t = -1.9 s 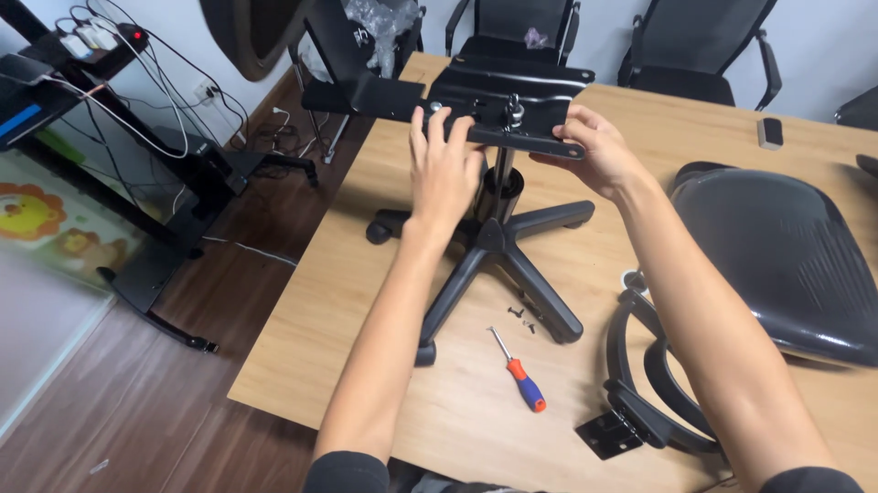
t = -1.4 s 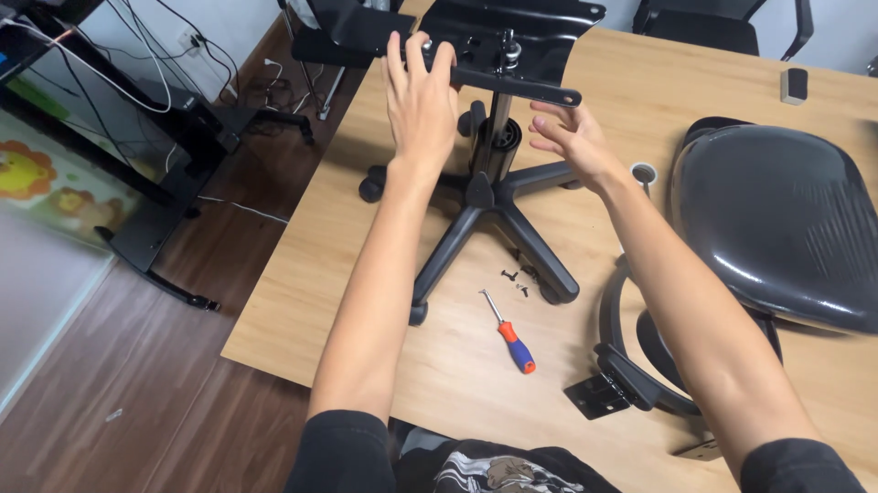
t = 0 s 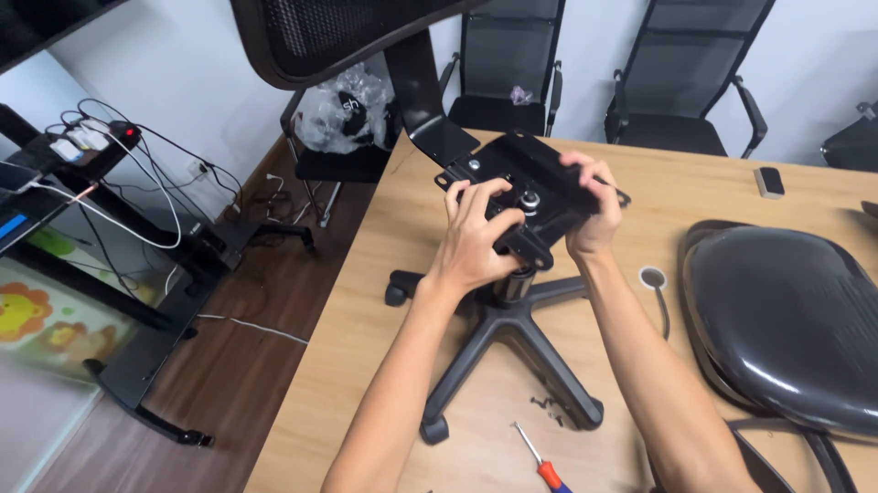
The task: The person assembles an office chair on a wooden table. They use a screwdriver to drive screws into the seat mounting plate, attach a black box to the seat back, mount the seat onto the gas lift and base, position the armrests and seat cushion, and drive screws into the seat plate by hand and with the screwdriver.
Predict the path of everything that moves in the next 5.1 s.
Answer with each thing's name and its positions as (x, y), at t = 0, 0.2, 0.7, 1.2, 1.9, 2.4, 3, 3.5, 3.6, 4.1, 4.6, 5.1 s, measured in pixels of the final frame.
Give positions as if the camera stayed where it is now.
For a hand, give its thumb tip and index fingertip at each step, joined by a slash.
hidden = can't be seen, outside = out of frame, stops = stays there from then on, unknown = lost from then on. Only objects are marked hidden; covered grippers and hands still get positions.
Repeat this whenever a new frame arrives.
office chair frame with wheeled base and backrest: (513, 278) (514, 280) (511, 284) (510, 281) (518, 277) (498, 256) (476, 275) (478, 286) (480, 287) (482, 283) (476, 289) (484, 298)
left hand: (533, 250)/(520, 221) (531, 257)/(522, 223) (513, 241)/(512, 209) (522, 247)/(516, 212) (517, 235)/(527, 214) (483, 170)/(497, 160) (451, 146)/(456, 142) (447, 140)/(450, 140) (447, 140)/(450, 142) (454, 137)/(460, 141) (455, 139)/(460, 145) (457, 150)/(465, 160)
right hand: (591, 185)/(582, 182) (606, 198)/(594, 194) (498, 303)/(514, 258) (527, 276)/(539, 236) (524, 345)/(527, 338) (508, 355)/(511, 356) (485, 393)/(488, 397) (487, 415)/(488, 422) (487, 420)/(488, 426) (484, 418)/(482, 424) (477, 420)/(475, 437) (485, 433)/(476, 458)

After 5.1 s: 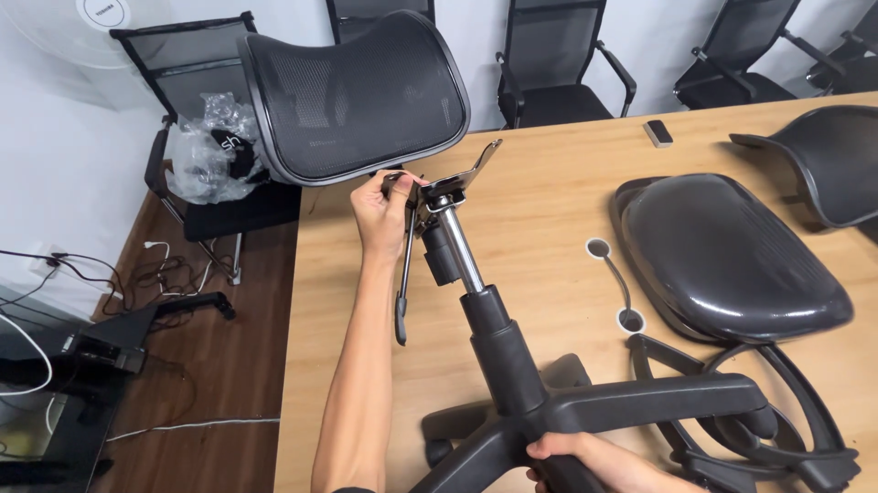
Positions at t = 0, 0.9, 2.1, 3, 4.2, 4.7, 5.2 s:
office chair frame with wheeled base and backrest: (487, 315) (494, 344) (485, 347) (504, 357) (456, 343) (440, 359) (441, 360)
left hand: (408, 174)/(417, 181) (414, 210)/(423, 219) (413, 221)/(421, 226) outside/(509, 464) (388, 479)/(379, 452) (371, 491)/(361, 464) outside
right hand: (537, 446)/(533, 471) (549, 464)/(541, 484) (584, 475)/(583, 470) (607, 479)/(585, 450) (580, 430)/(566, 399) (553, 462)/(540, 426) (548, 482)/(533, 487)

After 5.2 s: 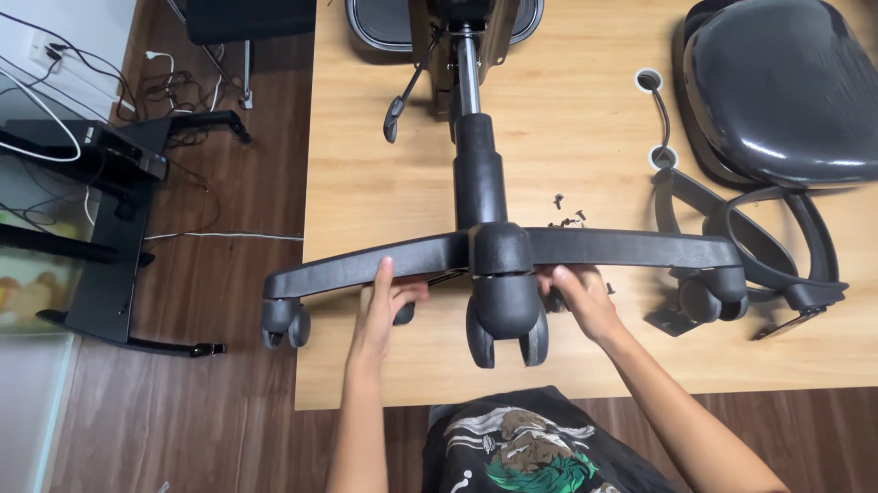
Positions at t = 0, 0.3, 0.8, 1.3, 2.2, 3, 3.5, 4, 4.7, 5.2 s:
office chair frame with wheeled base and backrest: (476, 148) (493, 156) stops
black seat cushion with plywood underside: (785, 90) (785, 90) (785, 90) (785, 90) (785, 90) (785, 90) (799, 115) (806, 111) (823, 108) (874, 56)
black plastic seat shell: hidden hidden hidden hidden hidden hidden hidden hidden (757, 26) (779, 58)
left hand: (384, 261)/(414, 274) (414, 271)/(436, 315) (376, 261)/(403, 283) outside (861, 314)/(837, 290) (739, 225)/(711, 235) (746, 214)/(727, 213) (751, 151)/(696, 150) (779, 147)/(707, 129) (836, 107)/(788, 99)
right hand: (557, 272)/(541, 280) (574, 296)/(572, 300) (739, 219)/(734, 218) (778, 198)/(776, 198) (717, 249)/(730, 223) (774, 243)/(758, 231) (860, 175)/(819, 190) (874, 171)/(833, 177) outside/(871, 160) outside

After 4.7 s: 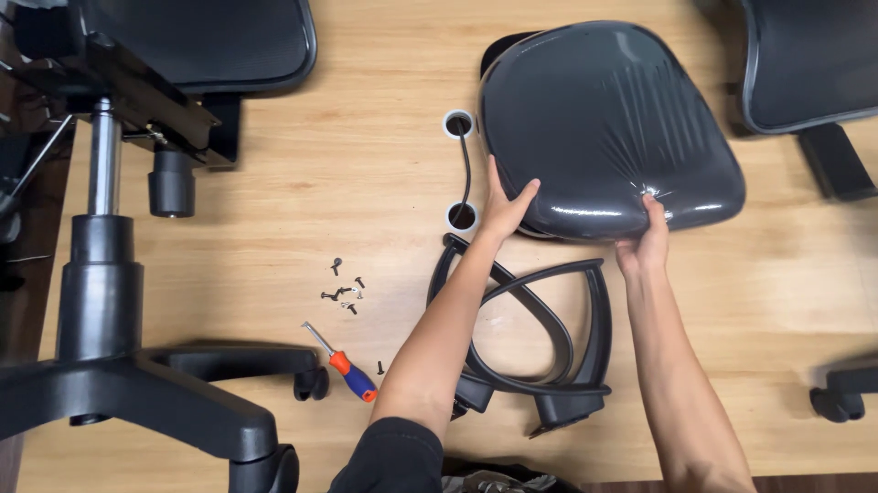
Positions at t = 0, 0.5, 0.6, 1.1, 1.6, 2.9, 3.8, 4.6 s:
black seat cushion with plywood underside: (606, 130) (614, 84) (608, 78) (466, 169) (455, 237) (461, 213) (471, 202) (463, 213)
black plastic seat shell: (501, 48) (512, 87) (514, 95) (527, 140) (472, 184) (474, 94) stops
black loop armrest with metal bracket: (494, 315) (494, 315) (494, 315) (494, 315) (494, 315) (494, 315) (507, 335) (527, 363)
black loop armrest with metal bracket: (542, 331) (542, 331) (542, 331) (542, 331) (542, 331) (542, 331) (594, 331) (612, 375)
left hand: (537, 181)/(483, 157) (536, 152)/(524, 134) (531, 143)/(517, 122) (395, 169)/(437, 153) (392, 225)/(422, 213) (431, 239)/(424, 239) (426, 236)/(435, 236) (430, 246)/(430, 241)
right hand: (650, 196)/(641, 191) (627, 177)/(674, 143) (613, 184)/(671, 144) (557, 253)/(591, 198) (548, 313)/(531, 256) (576, 305)/(570, 305) (537, 384)/(537, 357) (564, 420)/(573, 409)

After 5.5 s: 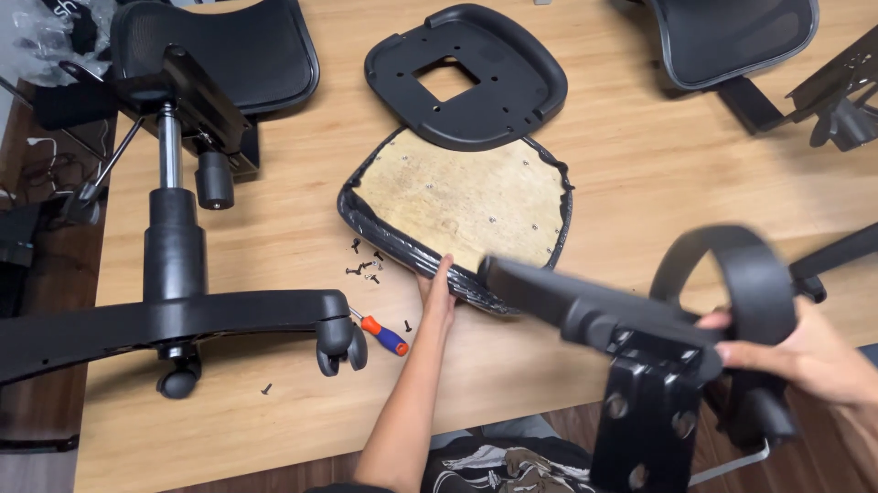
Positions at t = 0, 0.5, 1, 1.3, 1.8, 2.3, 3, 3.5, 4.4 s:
black seat cushion with plywood underside: (460, 208) (486, 264) (493, 272) (502, 266) (503, 267) (510, 275) (522, 290) (521, 302) (524, 308)
black plastic seat shell: (466, 77) (466, 77) (466, 77) (466, 77) (466, 77) (466, 77) (466, 77) (487, 124) (478, 112)
black loop armrest with metal bracket: (604, 322) (510, 100) (435, 79) (426, 77) (427, 89) (424, 87) (430, 93) stops
black loop armrest with metal bracket: (734, 315) (620, 96) (520, 61) (500, 57) (491, 68) (471, 74) (468, 91) stops
left hand: (450, 258)/(429, 250) (493, 326)/(469, 318) (444, 287)/(440, 293) (401, 260)/(385, 249) (413, 257)/(391, 240) (423, 258)/(393, 262) (427, 299)/(403, 306) (431, 320)/(405, 326) (435, 284)/(413, 270)
right hand: (717, 352)/(713, 325) (550, 136)/(557, 116) (448, 85)/(457, 72) (442, 77)/(451, 63) (440, 110)/(441, 83) (449, 104)/(457, 86) (575, 227)/(593, 207) (523, 178)/(534, 175) (530, 171)/(527, 167)

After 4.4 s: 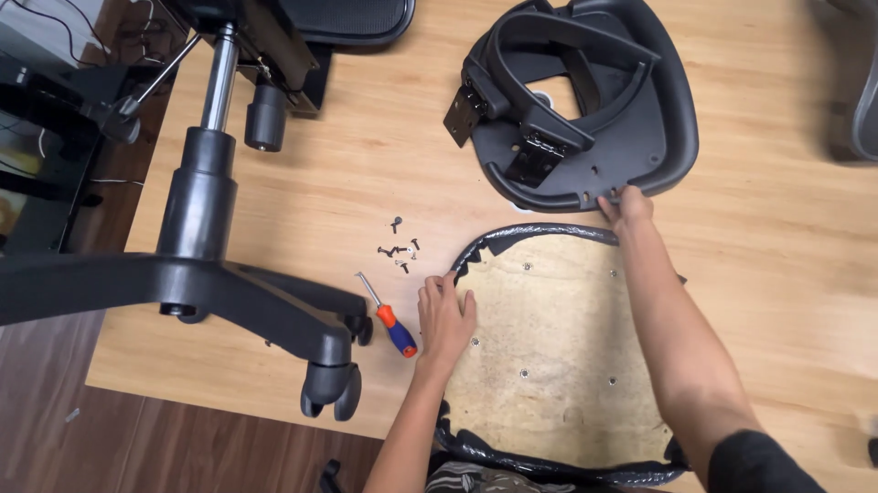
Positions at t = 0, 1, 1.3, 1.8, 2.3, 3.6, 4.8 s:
black seat cushion with plywood underside: (560, 353) (587, 338) stops
black plastic seat shell: (583, 107) (589, 89) (589, 89) (589, 89) (589, 89) (589, 89) (609, 91)
black loop armrest with metal bracket: (528, 75) (528, 75) (528, 75) (528, 75) (530, 52) (427, 92) (407, 113)
black loop armrest with metal bracket: (569, 79) (501, 62) (417, 92) (378, 119) (387, 128) (403, 144) (409, 133)
left hand: (472, 296)/(454, 273) (490, 164)/(472, 145) (434, 174)/(408, 162) (441, 180)/(431, 174) (461, 181)/(453, 176) (453, 171)/(457, 162) (525, 190)/(517, 178)
right hand: (621, 188)/(619, 182) (533, 108)/(528, 117) (445, 123)/(447, 130) (425, 121)/(428, 130) (481, 91)/(512, 57) (499, 146)/(471, 122) (608, 174)/(611, 155)

